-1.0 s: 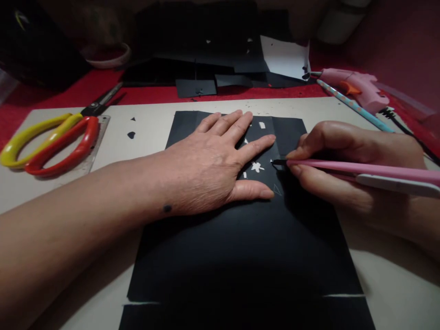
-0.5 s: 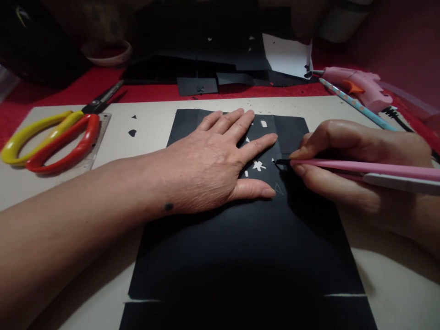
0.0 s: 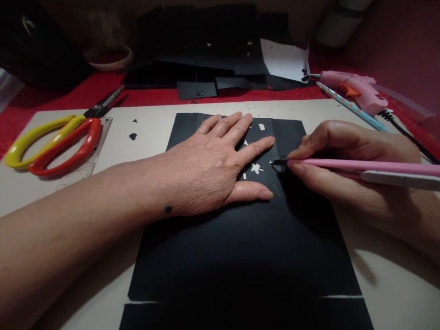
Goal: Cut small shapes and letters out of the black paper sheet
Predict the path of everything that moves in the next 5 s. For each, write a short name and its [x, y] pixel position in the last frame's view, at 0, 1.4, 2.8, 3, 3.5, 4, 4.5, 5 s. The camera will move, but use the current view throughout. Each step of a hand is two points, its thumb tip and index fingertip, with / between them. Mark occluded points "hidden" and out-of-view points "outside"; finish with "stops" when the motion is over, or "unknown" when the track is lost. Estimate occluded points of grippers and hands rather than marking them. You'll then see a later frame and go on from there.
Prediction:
black paper sheet with cut-out shapes: [244, 240] [242, 234] [241, 230] [242, 229] [222, 227] [225, 226] [220, 218] [225, 200]
pink utility knife: [366, 170] [300, 195] hidden [413, 182] [320, 205] hidden [414, 206] [383, 207]
left hand: [270, 194]/[272, 137] [274, 191]/[258, 125] [270, 197]/[254, 132] [265, 175]/[253, 129] [230, 201]/[220, 145] [252, 218]/[248, 139] [253, 223]/[263, 144] [248, 220]/[261, 144]
right hand: [295, 165]/[297, 165] [275, 164]/[284, 147] unknown

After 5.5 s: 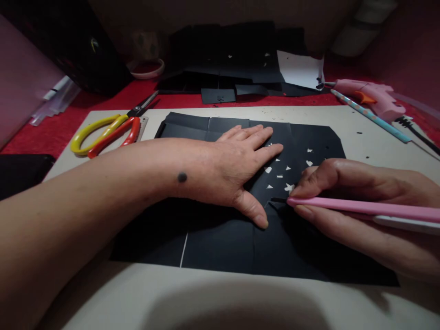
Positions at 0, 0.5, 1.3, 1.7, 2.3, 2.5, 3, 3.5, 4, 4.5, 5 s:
black paper sheet with cut-out shapes: [241, 194] [241, 195] [241, 195] [242, 194] [242, 195] [242, 195] [241, 194] [241, 194] [241, 194] [239, 196] [236, 216]
pink utility knife: [371, 210] [365, 210] [364, 211] [363, 213] [364, 214] [365, 213] [366, 214] [368, 214] [369, 215] [414, 193] outside
left hand: [258, 224]/[281, 146] [257, 224]/[281, 145] [259, 229]/[280, 143] [270, 232]/[282, 144] [269, 231]/[282, 144] [268, 231]/[281, 145] [268, 232]/[279, 146] [267, 232]/[278, 147] [269, 231]/[278, 145] [243, 225]/[269, 146] [281, 196]/[255, 134]
right hand: [295, 203]/[304, 213] [293, 203]/[299, 212] [299, 204]/[302, 211] [297, 204]/[306, 215] [301, 206]/[316, 217] [304, 206]/[319, 220] [302, 208]/[303, 215] [309, 206]/[311, 217] [311, 205]/[315, 219] unknown

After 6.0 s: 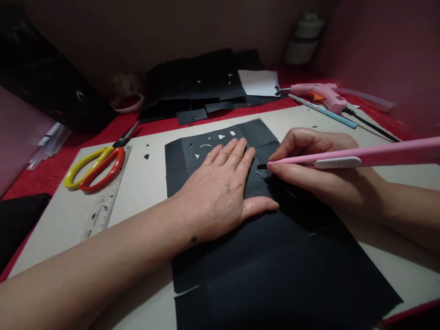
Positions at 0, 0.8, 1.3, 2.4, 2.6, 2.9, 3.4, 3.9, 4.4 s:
pink utility knife: [347, 158] [329, 161] [328, 161] [329, 163] [329, 164] [330, 164] [329, 168] stops
right hand: [269, 163]/[279, 169] [267, 164]/[276, 171] [268, 166]/[275, 170] [268, 165]/[276, 172] [272, 166]/[280, 173] [272, 165]/[281, 172] [276, 169]/[281, 174] [277, 170]/[281, 174] [279, 170]/[285, 176]

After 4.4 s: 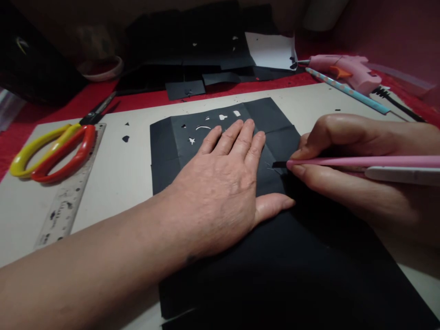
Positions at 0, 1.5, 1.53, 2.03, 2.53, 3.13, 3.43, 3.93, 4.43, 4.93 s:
black paper sheet with cut-out shapes: [269, 240] [272, 218] [276, 213] [287, 204] [291, 199] [303, 189] [299, 195] [299, 197] stops
pink utility knife: [377, 166] outside outside outside outside [393, 115] [375, 135] [362, 144] [360, 143] [355, 138]
left hand: [293, 199]/[261, 132] [235, 205]/[232, 127] [238, 199]/[229, 123] [230, 150]/[213, 114] [245, 207]/[215, 209] [277, 212]/[244, 134] [272, 205]/[253, 129] unknown
right hand: [297, 163]/[305, 172] [322, 143]/[340, 154] [324, 142]/[343, 154] [307, 143]/[326, 156] [304, 138]/[319, 145] [276, 142]/[293, 146] [272, 150]/[284, 155] [269, 151]/[277, 162] [267, 149]/[275, 158] [270, 155]/[278, 158]

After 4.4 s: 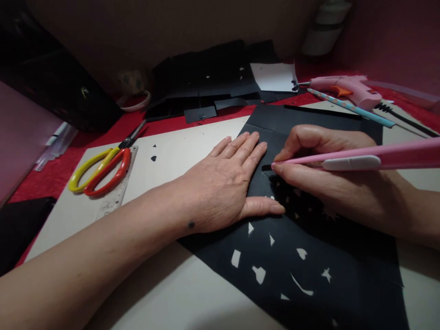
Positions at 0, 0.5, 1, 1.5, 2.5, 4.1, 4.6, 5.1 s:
black paper sheet with cut-out shapes: [309, 211] [309, 211] [310, 211] [310, 211] [309, 211] [309, 211] [296, 224] [304, 249]
pink utility knife: [359, 159] [354, 154] [350, 167] [352, 169] [346, 164] [358, 165] [378, 164] [380, 164]
left hand: [286, 212]/[263, 145] [286, 210]/[265, 144] [288, 209]/[266, 143] [290, 209]/[270, 143] [289, 207]/[267, 143] [290, 210]/[267, 143] [272, 225]/[274, 150] [245, 207]/[257, 143]
right hand: [275, 164]/[283, 172] [279, 169]/[286, 172] [275, 167]/[288, 178] [278, 167]/[288, 174] [276, 167]/[292, 176] [285, 170]/[297, 173] [284, 175]/[292, 178] [293, 176]/[311, 188]

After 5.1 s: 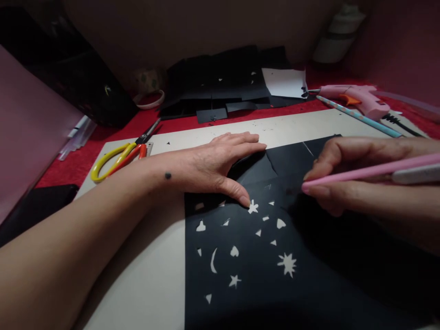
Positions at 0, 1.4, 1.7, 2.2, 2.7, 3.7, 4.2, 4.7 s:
black paper sheet with cut-out shapes: [306, 247] [302, 244] [302, 245] [302, 245] [303, 243] [304, 239] [310, 236] [318, 239]
pink utility knife: [382, 171] [348, 181] [346, 180] [348, 180] [348, 181] [376, 148] [327, 163] [358, 157]
right hand: [301, 178]/[316, 190] [281, 189]/[288, 193] [279, 190]/[286, 193] [283, 189]/[289, 192] [285, 190]/[292, 191] [296, 135]/[289, 136] [281, 140]/[283, 136] [295, 129]/[304, 133]

